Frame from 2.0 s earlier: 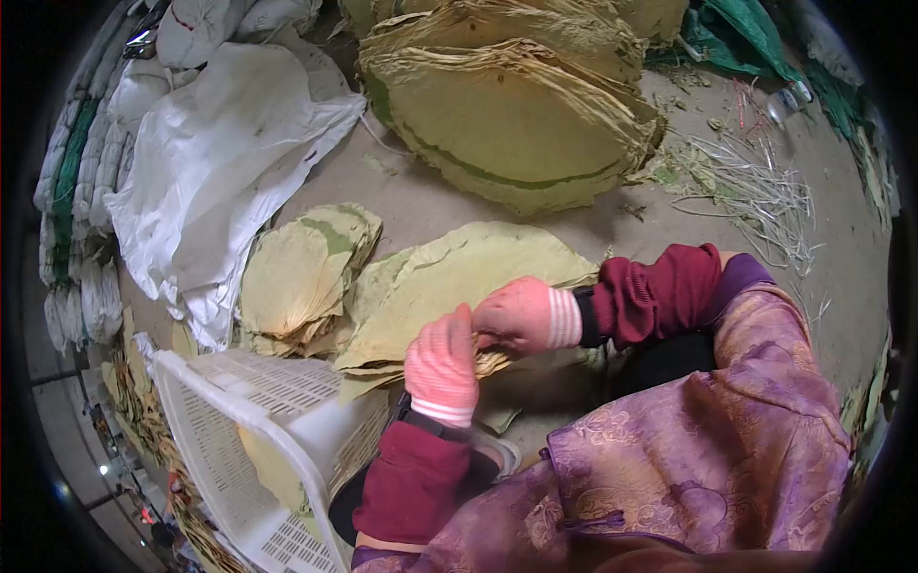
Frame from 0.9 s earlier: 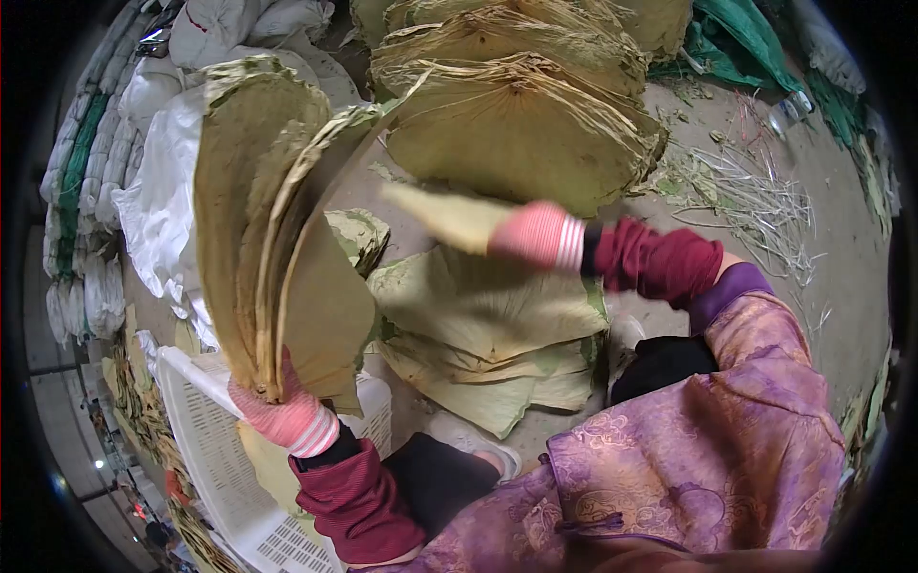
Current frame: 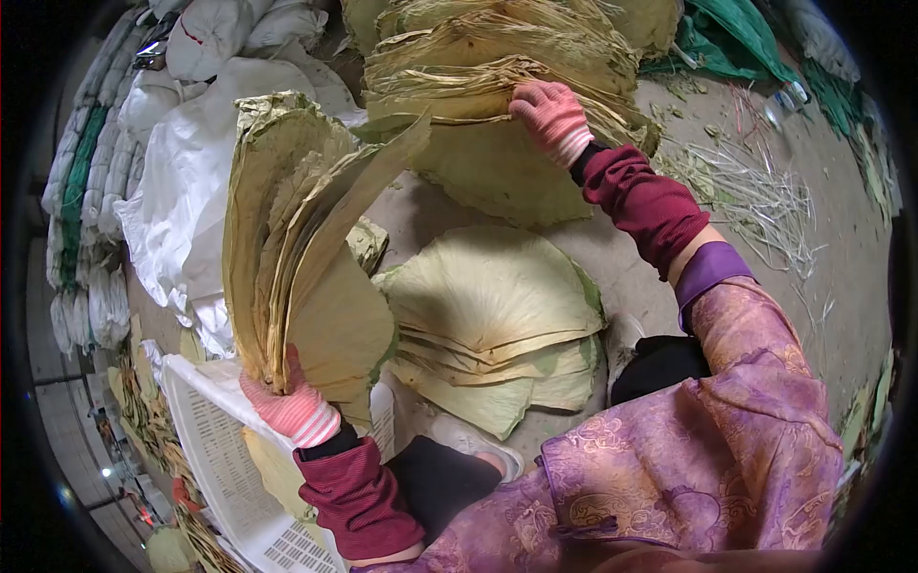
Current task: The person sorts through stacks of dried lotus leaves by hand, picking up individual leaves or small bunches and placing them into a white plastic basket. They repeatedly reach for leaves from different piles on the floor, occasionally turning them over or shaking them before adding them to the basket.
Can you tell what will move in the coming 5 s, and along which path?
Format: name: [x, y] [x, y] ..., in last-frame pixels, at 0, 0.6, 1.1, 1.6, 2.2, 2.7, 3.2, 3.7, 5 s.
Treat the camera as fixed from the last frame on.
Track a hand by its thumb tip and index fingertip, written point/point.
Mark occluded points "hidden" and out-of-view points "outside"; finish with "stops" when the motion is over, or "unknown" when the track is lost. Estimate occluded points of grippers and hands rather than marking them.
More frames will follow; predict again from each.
bunch of dried lotus leaves: [298, 236] [281, 238] [273, 266] [335, 282] [445, 336] [453, 319] [451, 320] [445, 335] [452, 304]
dried lotus leaf: [499, 165] [478, 289] [446, 345] [446, 345] hidden hidden hidden hidden hidden
dried lotus leaf: hidden [509, 154] [509, 154] [512, 224] [466, 306] [468, 291] [456, 292] [454, 293] hidden
left hand: [282, 356]/[253, 347] [272, 360]/[236, 360] [261, 358]/[229, 358] [306, 375]/[288, 360] [490, 370]/[494, 352] [478, 364]/[479, 345] [477, 365]/[488, 336] [461, 375]/[477, 348] [435, 360]/[439, 337]
right hand: [523, 111]/[511, 103] [520, 346]/[499, 343] [503, 380]/[463, 359] [496, 183]/[489, 180] [496, 355]/[475, 340] [501, 340]/[481, 326] [517, 349]/[491, 331] [504, 355]/[479, 339] [517, 104]/[504, 80]

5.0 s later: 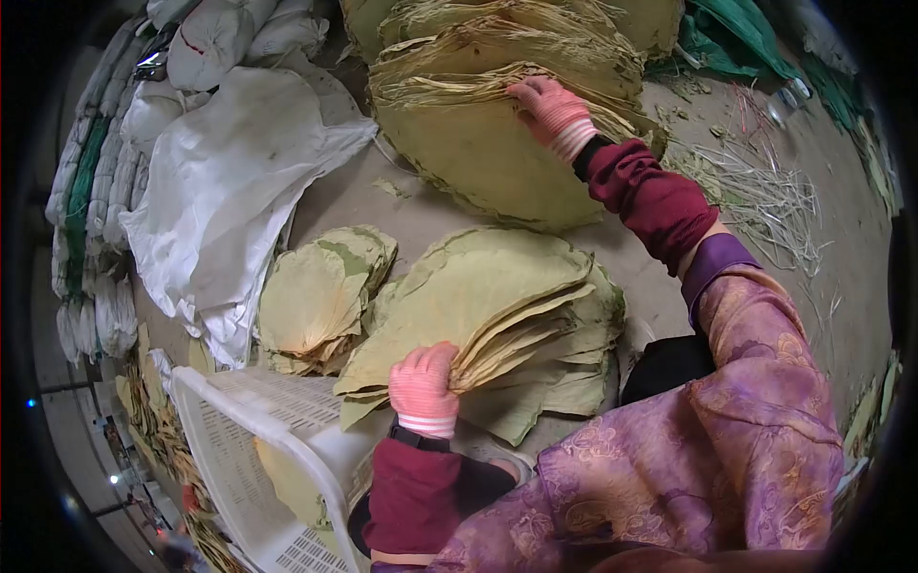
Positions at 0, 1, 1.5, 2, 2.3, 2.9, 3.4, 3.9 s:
bunch of dried lotus leaves: [466, 315] [299, 261] [325, 256] [429, 372] [451, 347] [295, 296] [289, 264] [294, 263]
dried lotus leaf: [491, 160] [484, 276] [504, 293] hidden hidden hidden hidden hidden
dried lotus leaf: hidden [525, 160] [507, 166] [475, 294] [477, 300] [498, 276] [500, 296] hidden
dried lotus leaf: hidden hidden hidden [510, 156] [510, 156] [510, 156] [490, 164] [504, 290]
left hand: [450, 371]/[454, 349] [258, 392]/[244, 377] [302, 389]/[281, 368] [503, 388]/[506, 375] [500, 376]/[504, 344] [249, 399]/[247, 366] [255, 392]/[248, 375] [265, 385]/[249, 376]
right hand: [525, 112]/[512, 88] [523, 313]/[517, 298] [536, 129]/[523, 102] [523, 343]/[506, 338] [525, 361]/[507, 353] [541, 339]/[514, 320] [531, 128]/[515, 114] [507, 177]/[489, 129]

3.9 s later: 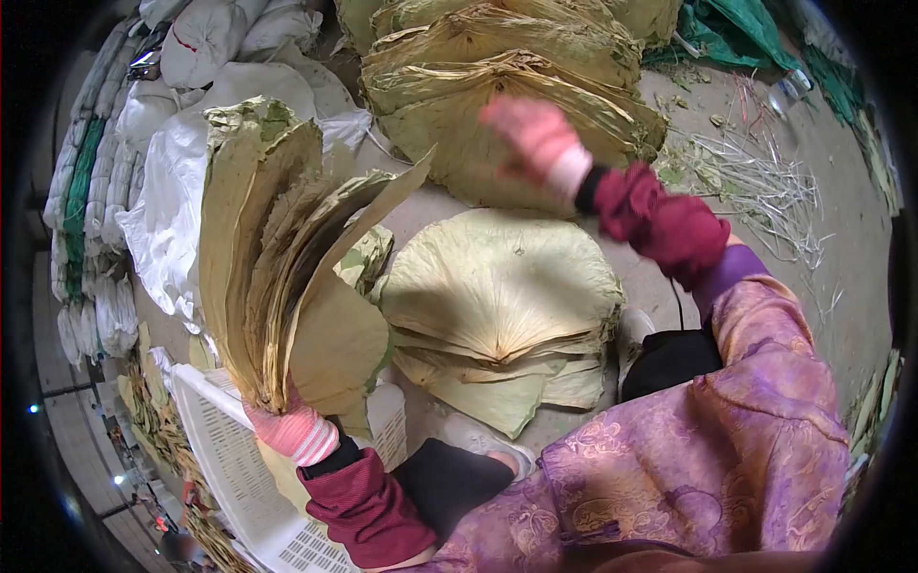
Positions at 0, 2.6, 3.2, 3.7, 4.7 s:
bunch of dried lotus leaves: [287, 258] [329, 286] [258, 268] [250, 273] [415, 269]
dried lotus leaf: hidden [468, 226] [479, 289] hidden hidden
dried lotus leaf: hidden [511, 136] [475, 155] [494, 283] [554, 294]
dried lotus leaf: hidden hidden hidden [513, 144] [542, 161]
left hand: [260, 381]/[244, 372] [284, 378]/[262, 359] [235, 396]/[226, 379] [237, 391]/[218, 380] [376, 369]/[369, 346]
right hand: [501, 166]/[482, 118] [515, 224]/[495, 218] [512, 126]/[503, 109] [534, 347]/[518, 342] [565, 108]/[553, 101]

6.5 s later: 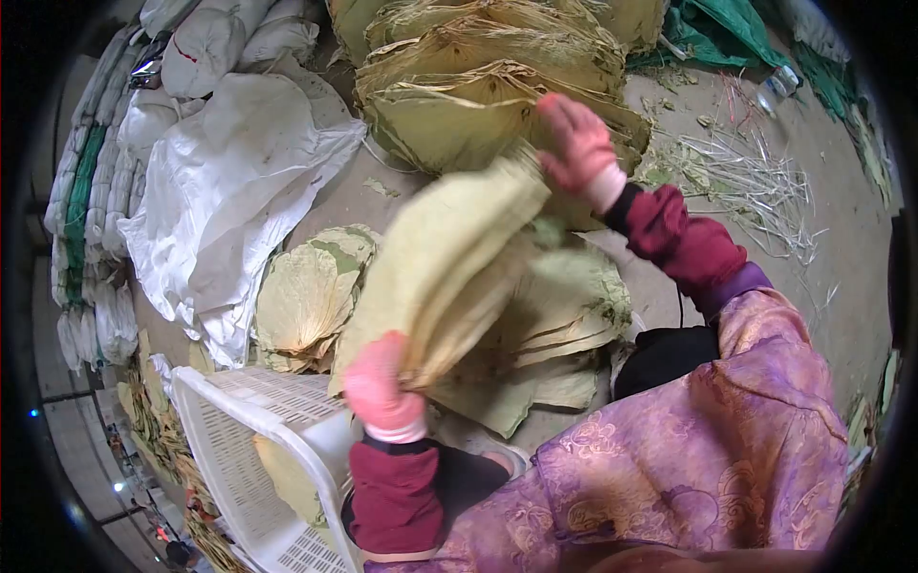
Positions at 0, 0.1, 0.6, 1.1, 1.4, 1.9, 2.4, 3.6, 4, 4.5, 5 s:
bunch of dried lotus leaves: [438, 279] [466, 305] [458, 319] [452, 326] [456, 323] [469, 317] [463, 319] [329, 278] [205, 292] [206, 294] [419, 273]
dried lotus leaf: [466, 140] [484, 154] [468, 186] [469, 295] [470, 293] hidden hidden hidden hidden hidden hidden
dried lotus leaf: hidden hidden [479, 144] [479, 144] [479, 144] [488, 159] [478, 175] hidden hidden hidden hidden
dried lotus leaf: hidden hidden hidden hidden hidden hidden hidden [496, 195] [476, 302] [476, 302] hidden
dried lotus leaf: hidden hidden hidden hidden hidden hidden hidden hidden [498, 135] [449, 191] [540, 292]
green-edged dried lotus leaf: hidden hidden hidden hidden hidden hidden hidden hidden hidden [491, 133] [506, 147]
left hand: [399, 364]/[394, 342] [458, 369]/[463, 350] [486, 373]/[489, 360] [495, 386]/[497, 372] [496, 384]/[497, 372] [495, 380]/[504, 362] [488, 374]/[496, 348] [268, 395]/[259, 367] [218, 402]/[203, 405] [227, 395]/[207, 400] [397, 373]/[380, 343]
right hand: [538, 163]/[534, 123] [543, 154]/[534, 114] [521, 168]/[519, 159] [520, 368]/[510, 349] [506, 356]/[510, 351] [574, 106]/[567, 110] [557, 148]/[550, 150] [526, 150]/[527, 157] [473, 253]/[456, 196] [503, 210]/[491, 202] [510, 103]/[509, 64]

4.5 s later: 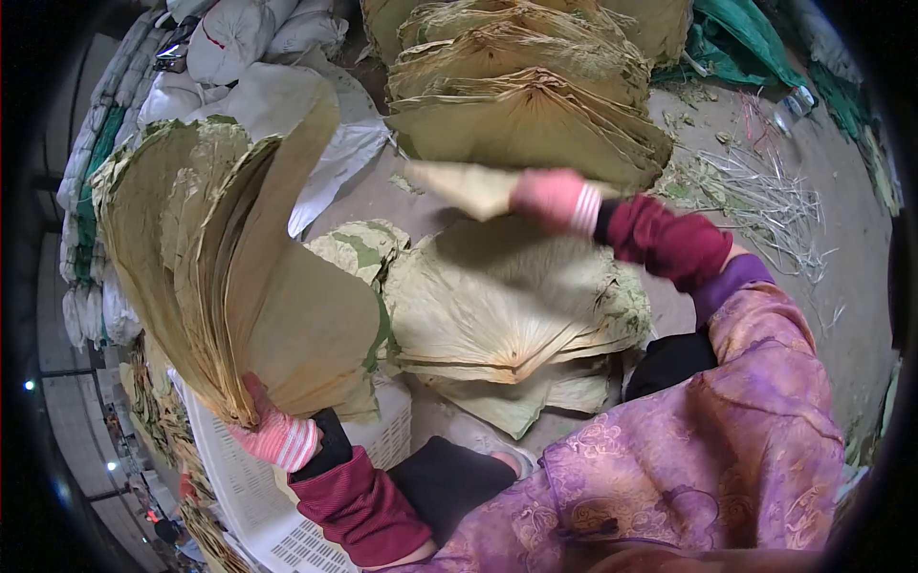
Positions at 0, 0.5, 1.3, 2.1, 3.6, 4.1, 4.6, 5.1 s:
bunch of dried lotus leaves: [229, 272] [450, 266] [462, 342] [483, 310] [357, 265] [227, 257] [329, 271] [358, 334]
dried lotus leaf: [480, 189] [566, 290] hidden hidden hidden hidden hidden hidden
green-edged dried lotus leaf: [524, 136] [535, 151] [482, 288] hidden hidden hidden hidden hidden
green-edged dried lotus leaf: hidden hidden hidden hidden [510, 170] [501, 254] stops
left hand: [244, 376]/[221, 380] [421, 363]/[408, 332] [501, 371]/[506, 350] [503, 365]/[523, 337] [284, 361]/[284, 332] [229, 392]/[225, 375] [294, 360]/[310, 313] [323, 358]/[350, 306]
right hand: [531, 211]/[519, 203] [542, 109]/[543, 71] [533, 335]/[520, 322] [602, 138]/[598, 128] [537, 138]/[539, 127] [521, 308]/[499, 263] [490, 106]/[337, 90] [465, 501]/[349, 291]

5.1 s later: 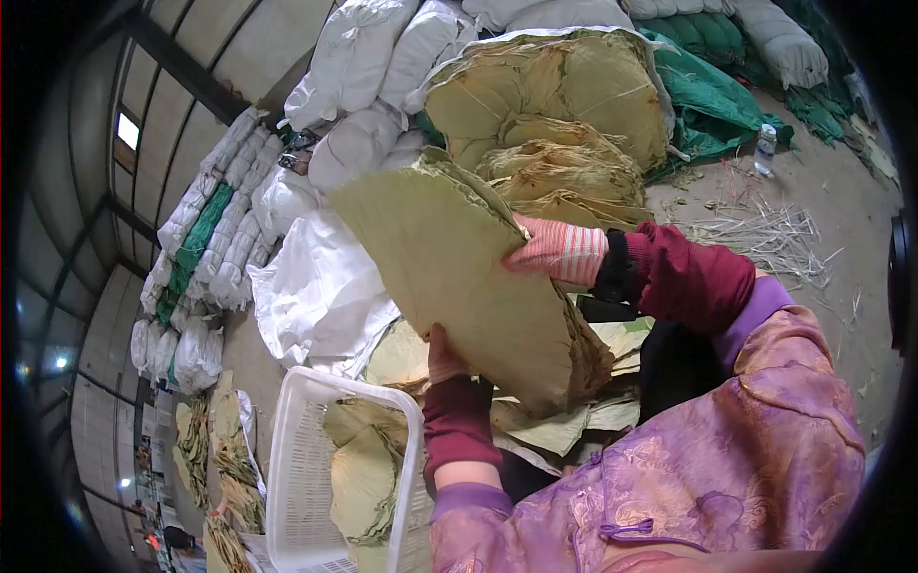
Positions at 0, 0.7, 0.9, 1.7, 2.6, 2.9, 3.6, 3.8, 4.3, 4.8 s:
bunch of dried lotus leaves: [466, 279] [651, 329] [653, 338] [666, 331] [669, 327] [668, 324] [650, 347] [649, 347] [661, 334] [664, 337]
left hand: [436, 325]/[454, 305] [652, 326]/[642, 302] [653, 333]/[647, 321] [651, 339]/[657, 330] [663, 355]/[660, 328] [659, 348]/[653, 325] [640, 321]/[648, 315] [651, 345]/[637, 333] [654, 344]/[637, 323] [665, 334]/[657, 321]
right hand: [500, 270]/[476, 224] [663, 321]/[671, 284] [655, 327]/[668, 291] [676, 330]/[671, 324] [662, 330]/[689, 327] [672, 317]/[686, 328] [838, 201]/[821, 187] [773, 237]/[782, 263] [676, 296]/[684, 313] [679, 312]/[672, 327]

